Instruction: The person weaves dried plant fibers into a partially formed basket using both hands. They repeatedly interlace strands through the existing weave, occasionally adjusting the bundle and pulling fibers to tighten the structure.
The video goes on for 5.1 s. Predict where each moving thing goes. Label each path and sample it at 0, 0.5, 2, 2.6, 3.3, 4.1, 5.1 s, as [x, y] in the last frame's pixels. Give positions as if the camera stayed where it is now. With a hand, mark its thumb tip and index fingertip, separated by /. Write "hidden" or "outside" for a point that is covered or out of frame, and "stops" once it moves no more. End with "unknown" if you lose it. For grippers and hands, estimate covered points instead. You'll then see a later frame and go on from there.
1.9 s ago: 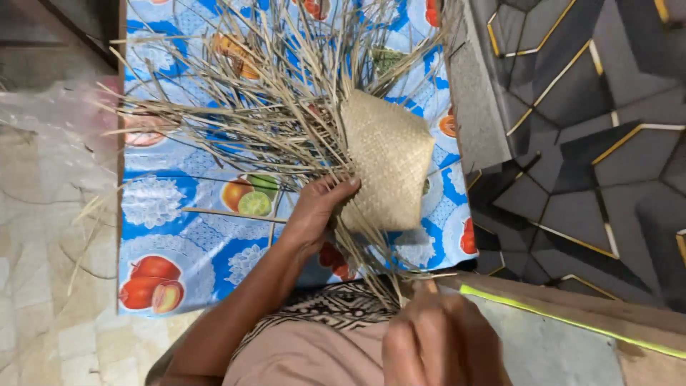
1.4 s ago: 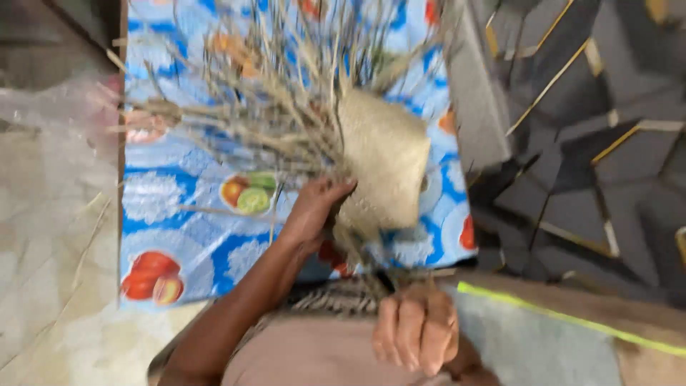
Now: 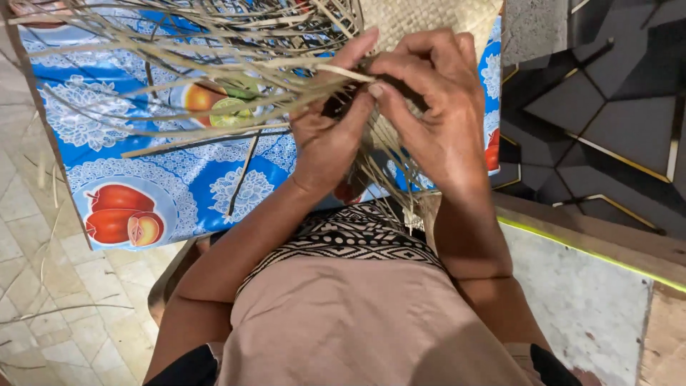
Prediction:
partly woven straw basket with loose fiber ends: [418, 38] [417, 52] [404, 45] [402, 44] [411, 50] stops
left hand: [379, 87]/[367, 42] [382, 59]/[360, 5] [340, 122]/[345, 127] [334, 112]/[344, 101] [344, 108]/[354, 110] [342, 104]/[346, 101] [351, 106]/[355, 97]
right hand: [375, 77]/[373, 64] [166, 290]/[161, 295] [336, 128]/[342, 107] [340, 104]/[342, 104] [349, 130]/[348, 123] [346, 141]/[340, 133] [364, 115]/[356, 118]

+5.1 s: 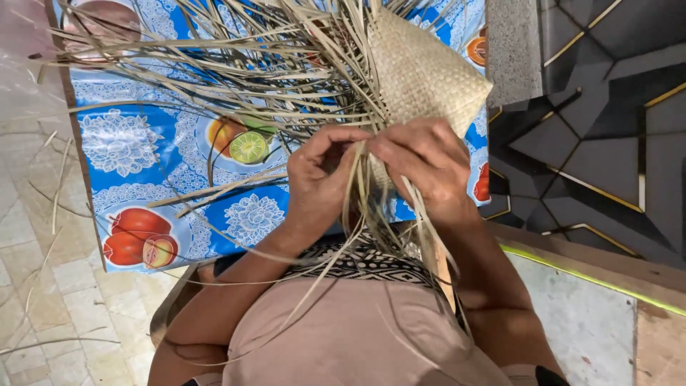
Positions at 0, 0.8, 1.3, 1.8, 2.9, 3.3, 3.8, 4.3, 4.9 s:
partly woven straw basket with loose fiber ends: [418, 96] [416, 95] [415, 106] [412, 103] [400, 115] [404, 111] [410, 98] [399, 95] [418, 101]
left hand: [362, 141]/[365, 133] [374, 148]/[373, 136] [370, 147]/[375, 153] [374, 140]/[374, 136] [365, 145]/[361, 142] [364, 146]/[360, 142] [378, 126]/[374, 136] [334, 70]/[337, 69] [183, 112]/[172, 115]
right hand: [376, 149]/[369, 151] [367, 141]/[371, 125] [389, 157]/[378, 146] [374, 136]/[368, 130] [377, 67]/[372, 84] [361, 126]/[367, 124] [392, 199]/[379, 162] [413, 248]/[399, 235] [499, 162]/[552, 142]

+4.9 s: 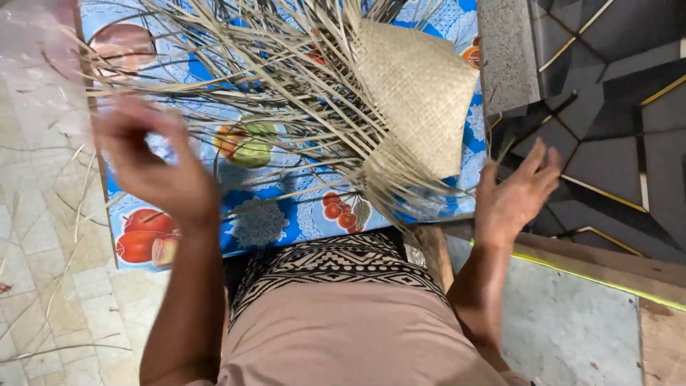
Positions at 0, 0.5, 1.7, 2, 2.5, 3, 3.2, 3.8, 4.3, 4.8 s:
partly woven straw basket with loose fiber ends: [409, 105] [413, 96] [398, 100] [396, 101] [395, 102] [396, 97] [390, 99] [381, 96] [385, 94] [391, 95]
left hand: [182, 114]/[171, 116] [380, 136]/[379, 161] [367, 120]/[357, 113] [363, 118]/[352, 123] [283, 224]/[286, 225] [339, 143]/[340, 164] [333, 144]/[334, 161] [324, 152]/[334, 146] [338, 149]/[348, 148] [345, 144]/[351, 143]
right hand: [491, 161]/[541, 139] [428, 110]/[417, 104] [240, 214]/[233, 220] [205, 246]/[198, 253] [446, 156]/[478, 112] [389, 183]/[427, 139] [359, 185]/[363, 141] [329, 138]/[327, 125] [332, 131]/[331, 123] [335, 149]/[331, 136]

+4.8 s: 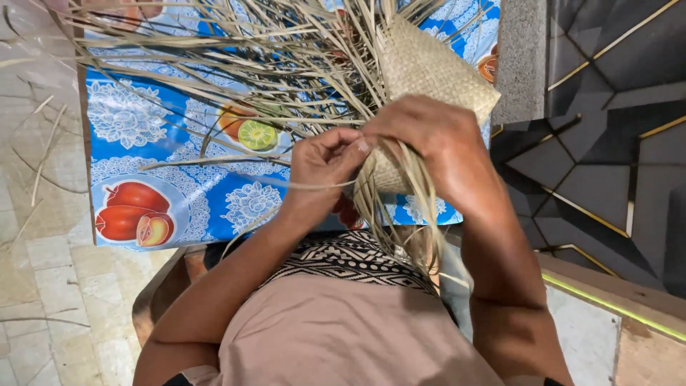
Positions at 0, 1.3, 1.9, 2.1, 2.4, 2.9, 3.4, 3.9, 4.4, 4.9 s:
partly woven straw basket with loose fiber ends: [427, 101] [423, 106] [425, 110] [425, 108] [425, 105] [423, 110] [419, 111] [420, 110] [421, 125] [416, 120]
left hand: [369, 144]/[374, 144] [372, 141]/[376, 143] [375, 146]/[382, 147] [382, 157]/[388, 151] [377, 148]/[378, 142] [377, 143]/[376, 151] [378, 141]/[372, 135] [376, 144]/[372, 152] [373, 160]/[379, 167] [376, 146]/[373, 146]
right hand: [363, 149]/[360, 135] [380, 118]/[361, 100] [379, 132]/[368, 122] [370, 120]/[368, 96] [381, 136]/[377, 121] [383, 176]/[376, 170] [379, 135]/[374, 129] [387, 188]/[379, 182] [335, 63]/[319, 62] [370, 90]/[374, 99]

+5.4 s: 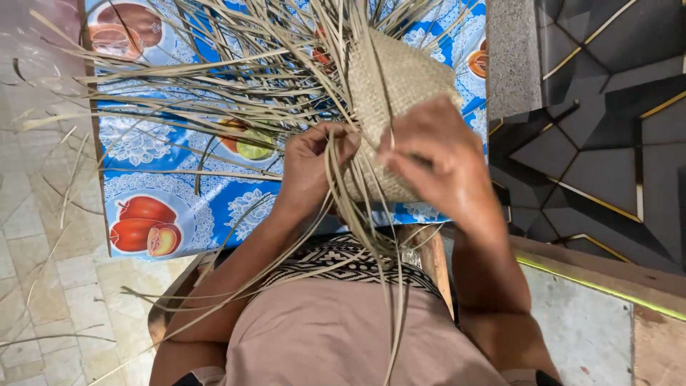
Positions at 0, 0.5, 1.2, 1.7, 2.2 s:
partly woven straw basket with loose fiber ends: [399, 114] [409, 108] [413, 118] stops
left hand: [359, 138]/[357, 141] [370, 124]/[366, 131] [191, 11]/[199, 24] [243, 140]/[172, 105] [346, 197]/[331, 179]
right hand: [376, 152]/[382, 158] [345, 200]/[351, 152] [491, 223]/[490, 210] [497, 193]/[520, 177] [491, 194]/[484, 200]

